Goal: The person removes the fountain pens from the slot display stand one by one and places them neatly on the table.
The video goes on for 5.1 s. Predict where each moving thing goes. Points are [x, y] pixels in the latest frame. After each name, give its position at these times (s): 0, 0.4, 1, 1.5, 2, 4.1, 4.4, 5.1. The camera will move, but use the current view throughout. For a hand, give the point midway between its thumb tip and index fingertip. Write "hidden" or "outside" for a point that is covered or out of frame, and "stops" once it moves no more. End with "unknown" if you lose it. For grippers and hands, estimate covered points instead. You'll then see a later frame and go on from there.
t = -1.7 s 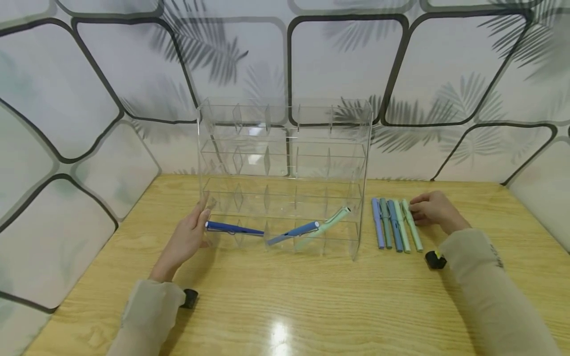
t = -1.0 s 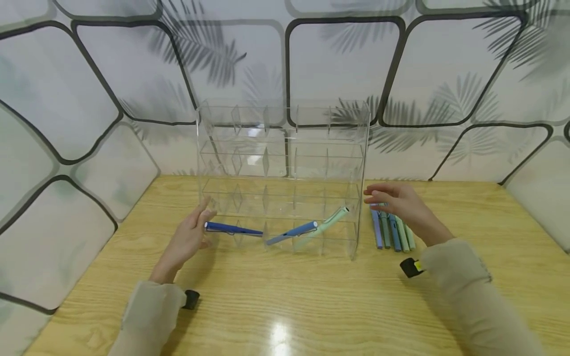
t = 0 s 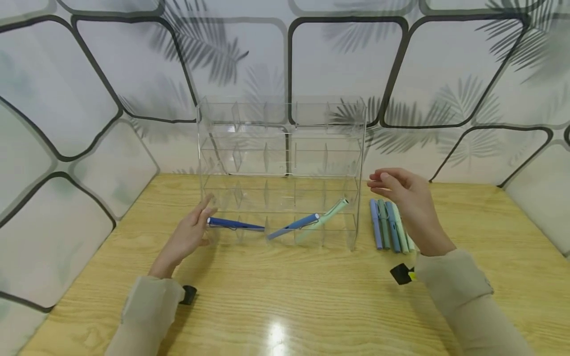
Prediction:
mint green fountain pen: [323, 220] [323, 220] [323, 220] [323, 220] [325, 220] [423, 207] [427, 213] [422, 224]
right hand: [373, 174] [367, 194] [353, 206] [341, 206] [338, 208] [431, 179] [430, 185] [417, 201]

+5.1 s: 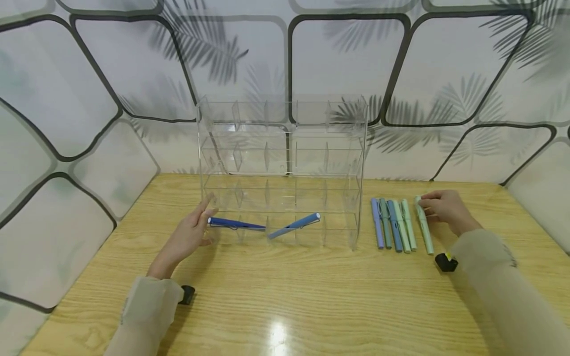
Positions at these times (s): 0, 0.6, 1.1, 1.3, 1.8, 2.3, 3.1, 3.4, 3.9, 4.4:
right hand: [419, 200] [416, 203] [411, 193] [406, 192] [395, 205] [363, 215] [333, 215] [323, 216] [311, 220] [308, 220]

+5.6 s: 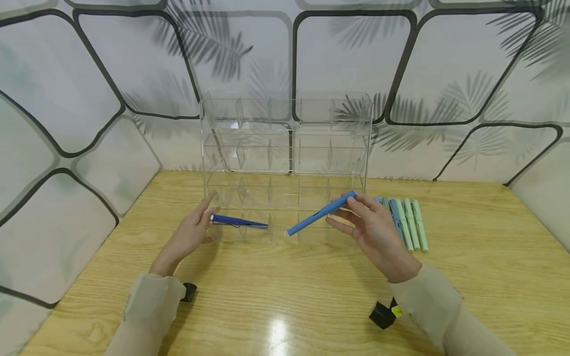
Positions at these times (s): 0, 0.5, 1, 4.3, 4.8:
medium blue fountain pen: [322, 213] [342, 220] [367, 223] [425, 225] [428, 226]
right hand: [344, 196] [356, 192] [372, 192] [424, 204] [430, 201]

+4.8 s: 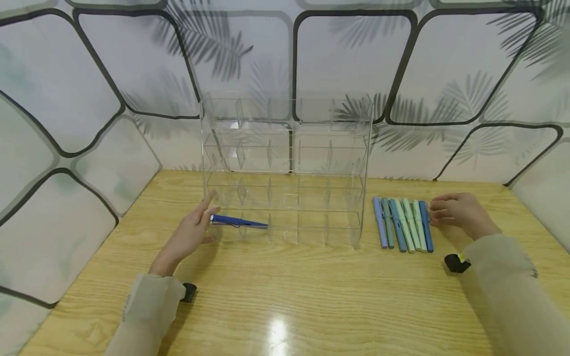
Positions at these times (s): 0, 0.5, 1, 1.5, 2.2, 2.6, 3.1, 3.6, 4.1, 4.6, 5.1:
right hand: [430, 201] [430, 189] [409, 184] [384, 185] [338, 192] [311, 197] [288, 204] [265, 207] [247, 206] [235, 213] [231, 222]

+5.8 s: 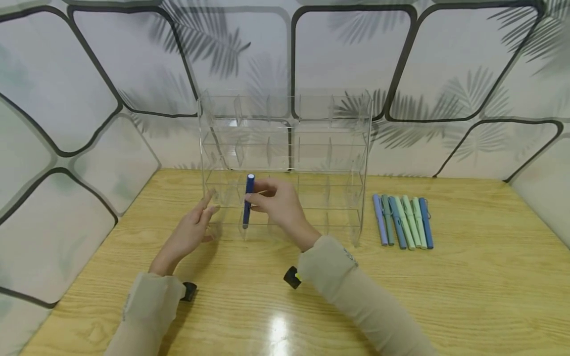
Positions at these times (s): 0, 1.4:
dark blue fountain pen: [248, 201] [300, 182]
right hand: [246, 192] [314, 168]

